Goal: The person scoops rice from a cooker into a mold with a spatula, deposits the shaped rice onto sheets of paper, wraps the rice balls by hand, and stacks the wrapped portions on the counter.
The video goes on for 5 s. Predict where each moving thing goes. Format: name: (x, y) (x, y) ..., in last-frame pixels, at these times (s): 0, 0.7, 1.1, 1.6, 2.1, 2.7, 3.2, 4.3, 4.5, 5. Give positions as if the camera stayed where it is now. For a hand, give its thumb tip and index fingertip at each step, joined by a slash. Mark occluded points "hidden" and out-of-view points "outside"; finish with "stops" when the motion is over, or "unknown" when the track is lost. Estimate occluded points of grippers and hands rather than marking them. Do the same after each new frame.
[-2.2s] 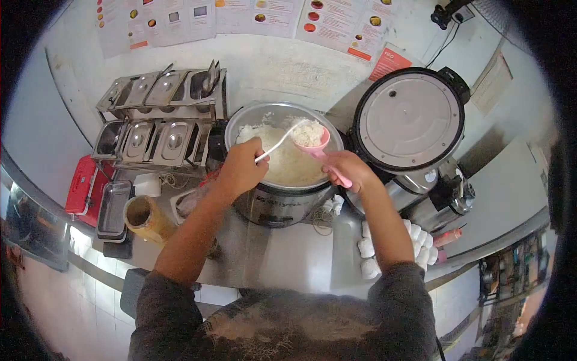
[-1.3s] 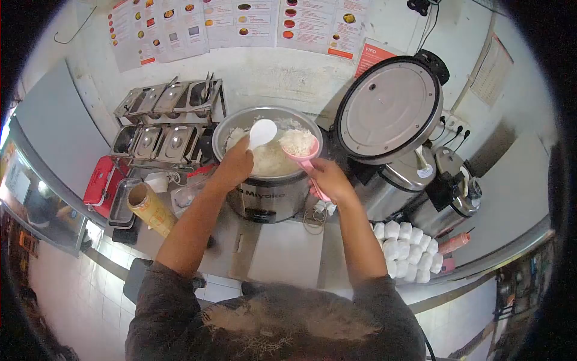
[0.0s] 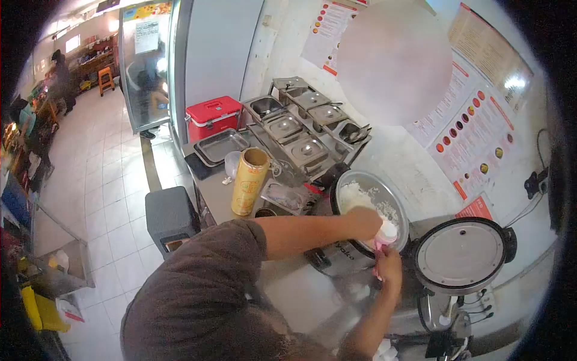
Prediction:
pink rice mold scoop: (382, 244) (380, 236) (381, 235) (380, 237) (331, 291) (314, 303) (350, 324) stops
white rice spatula: (385, 232) (387, 216) (380, 221) (387, 216) hidden hidden hidden hidden hidden hidden
white wrapping paper sheet: (296, 293) (296, 293) (296, 293) (296, 293) (296, 293) (296, 293) (296, 293) (307, 300) (304, 302) (299, 302)
molded rice ball: (388, 231) (385, 228) (385, 230) (386, 229) (333, 285) (316, 297) (302, 305) stops
left hand: (373, 229)/(374, 224) (371, 222)/(375, 216) (363, 216)/(376, 209) (372, 213)/(379, 210) (354, 240)/(358, 235) (275, 288)/(285, 287) (280, 286)/(284, 286) (274, 295)/(278, 295) (280, 296)/(282, 296) (277, 294)/(273, 292)
right hand: (379, 250)/(376, 255) (378, 250)/(379, 249) (378, 250)/(378, 250) (378, 252)/(377, 251) (334, 311)/(339, 298) (315, 323)/(323, 309) (319, 327)/(334, 320) (304, 333)/(306, 331) (310, 327)/(311, 327) (317, 319)/(321, 321)

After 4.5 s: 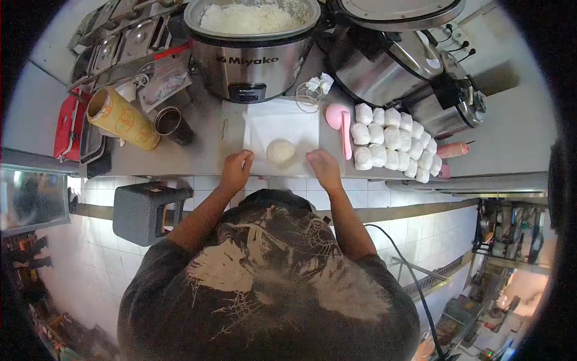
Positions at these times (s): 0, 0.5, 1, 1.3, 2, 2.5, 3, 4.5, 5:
white wrapping paper sheet: (281, 140) (280, 144) (282, 138) (283, 138) (273, 148) (268, 147) (273, 158) (276, 149) (280, 155)
left hand: (254, 160)/(255, 158) (251, 161)/(248, 162) (246, 120)/(240, 114) (242, 124)/(237, 118) (240, 141)/(237, 138) (244, 145)/(236, 142) (246, 158)/(247, 145) (264, 153)/(260, 148) (273, 168)/(270, 160)
right hand: (309, 158)/(310, 157) (308, 144)/(313, 142) (290, 171)/(286, 157) (291, 170)/(287, 156) (306, 125)/(300, 120) (283, 121)/(276, 117) (299, 158)/(292, 155) (288, 141)/(289, 135) (298, 155)/(294, 148)

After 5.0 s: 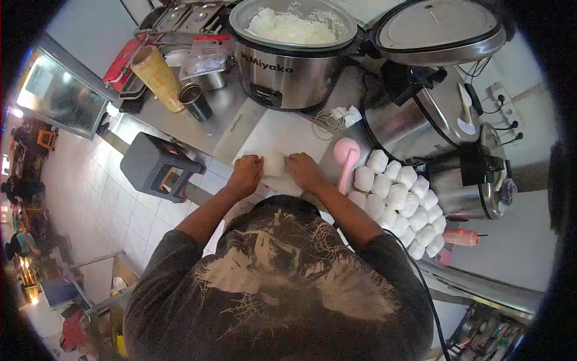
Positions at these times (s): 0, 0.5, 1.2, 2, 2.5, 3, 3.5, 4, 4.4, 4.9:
pink rice mold scoop: (347, 157) (347, 157) (347, 157) (347, 157) (347, 157) (347, 157) (347, 157) (346, 111) outside (269, 6)
white rice spatula: hidden hidden hidden hidden hidden hidden hidden (270, 27) (272, 50) outside
white wrapping paper sheet: (273, 164) (273, 165) (273, 162) (266, 185) (286, 183) (299, 206) (405, 170) hidden hidden hidden
left hand: (259, 172)/(261, 164) (256, 169)/(258, 166) (260, 160)/(263, 152) (255, 181)/(262, 169) (274, 178)/(283, 166) (289, 211)/(318, 175) (282, 177)/(282, 176) (252, 25)/(254, 26) (256, 33)/(261, 32) outside
right hand: (289, 171)/(288, 164) (291, 173)/(287, 169) (289, 175)/(287, 169) (278, 197)/(273, 183) (301, 188)/(300, 178) (302, 215)/(308, 189) (396, 165)/(410, 167) (353, 129)/(363, 114) (352, 25)/outside (284, 1)/outside

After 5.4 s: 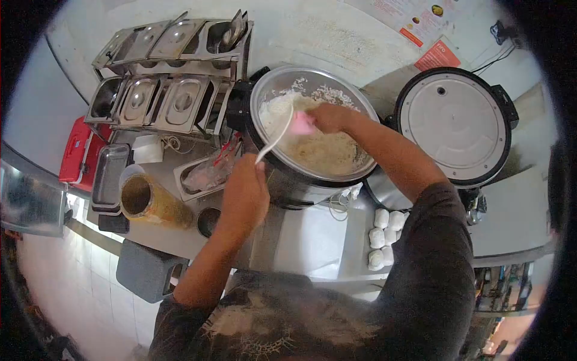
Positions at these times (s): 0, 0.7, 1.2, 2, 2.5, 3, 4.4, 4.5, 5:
pink rice mold scoop: (303, 124) (295, 149) (323, 147) (396, 171) (394, 181) (400, 184) (416, 200) stops
white rice spatula: (279, 135) (295, 146) (290, 139) (366, 138) (373, 146) (328, 122) (373, 146) (365, 137) (374, 152)
molded rice ball: hidden hidden (310, 142) (370, 139) (370, 145) (368, 149) (374, 151) (369, 154) (368, 146)
left hand: (260, 165)/(257, 164) (280, 176)/(281, 174) (274, 170)/(272, 169) (354, 159)/(351, 149) (356, 164)/(367, 149) (312, 131)/(321, 120) (349, 150)/(365, 145) (343, 139)/(357, 135) (349, 168)/(361, 156)
right hand: (314, 123)/(308, 120) (317, 155)/(317, 152) (338, 150)/(337, 155) (373, 173)/(365, 175) (367, 171)/(360, 172) (369, 178)/(359, 175) (371, 178)/(361, 176) (368, 179)/(358, 178) (368, 177)/(358, 173)

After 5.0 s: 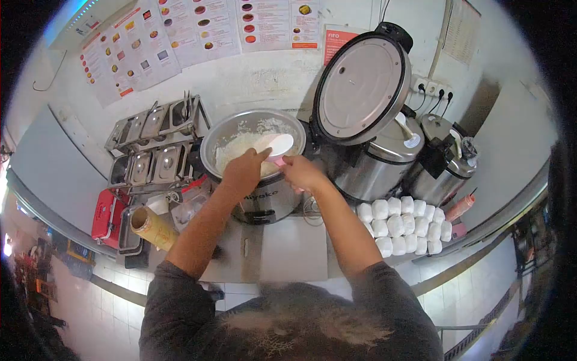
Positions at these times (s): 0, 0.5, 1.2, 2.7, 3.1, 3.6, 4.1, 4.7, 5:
pink rice mold scoop: (278, 158) (272, 153) (272, 153) (297, 250) (337, 228) stops
white rice spatula: (277, 146) (249, 133) (267, 137) hidden hidden hidden hidden hidden hidden
molded rice ball: (270, 144) (269, 146) (268, 149) hidden (295, 252) stops
left hand: (254, 164)/(267, 153) (235, 141)/(244, 130) (246, 151)/(257, 139) (311, 276)/(316, 274) (347, 329)/(363, 323) (342, 295)/(357, 282) (266, 268)/(301, 266) (214, 292)/(261, 334) (204, 302)/(255, 342)
right hand: (283, 167)/(278, 168) (283, 169)/(277, 168) (282, 170)/(276, 170) (319, 260)/(307, 248) (339, 249)/(341, 231) (313, 271)/(312, 262) (312, 263)/(313, 259) (310, 262)/(314, 256) (316, 260)/(318, 250)

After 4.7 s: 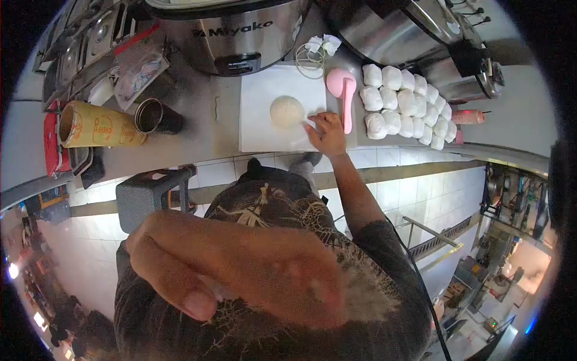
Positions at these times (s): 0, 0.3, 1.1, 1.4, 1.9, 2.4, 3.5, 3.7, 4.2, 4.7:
pink rice mold scoop: (343, 91) (343, 91) (350, 74) stops
left hand: (187, 318)/(314, 334) (173, 327)/(301, 342) outside/(351, 359) outside/(342, 360) outside outside/(367, 332) (298, 203)/(272, 154) (265, 142)/(266, 126) (264, 129)/(263, 126) (268, 127)/(266, 121)
right hand: (307, 127)/(312, 119) (316, 125)/(319, 112) (323, 117)/(327, 100) (323, 116)/(328, 103) (324, 116)/(329, 105) (324, 116)/(328, 106) (313, 139)/(309, 126) (312, 131)/(310, 124) (308, 131)/(311, 119) (306, 140)/(303, 129)

